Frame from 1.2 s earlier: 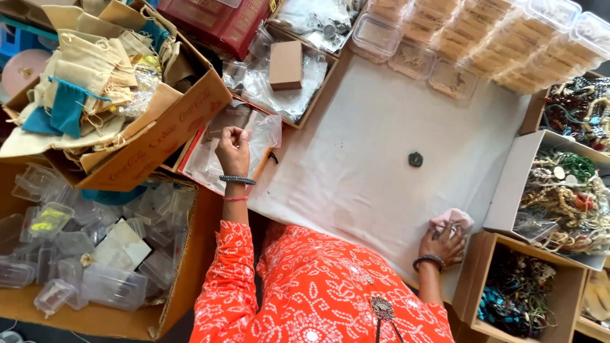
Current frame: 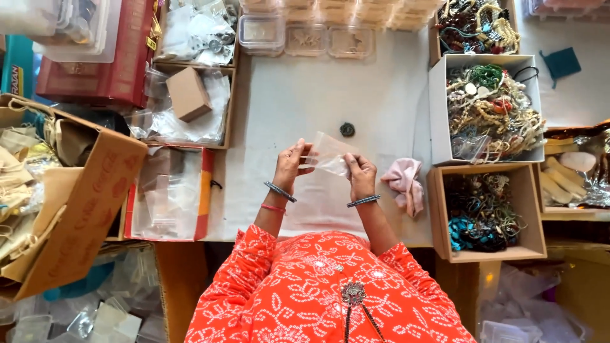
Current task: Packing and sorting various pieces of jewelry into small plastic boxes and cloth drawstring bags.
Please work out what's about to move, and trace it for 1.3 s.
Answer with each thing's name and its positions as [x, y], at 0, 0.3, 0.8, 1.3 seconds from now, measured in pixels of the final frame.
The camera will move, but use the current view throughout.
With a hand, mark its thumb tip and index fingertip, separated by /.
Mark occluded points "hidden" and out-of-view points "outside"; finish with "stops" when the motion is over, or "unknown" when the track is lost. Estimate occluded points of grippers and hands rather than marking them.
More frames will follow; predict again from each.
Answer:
small clear plastic bag: [330, 154] [320, 156] [312, 159] [305, 155]
left hand: [304, 142]/[312, 148] [305, 154]/[308, 154] [306, 155]/[302, 154] [315, 162]/[311, 163]
right hand: [348, 155]/[344, 156] [336, 162]/[334, 164] [320, 159]/[320, 153] [317, 167]/[318, 164]

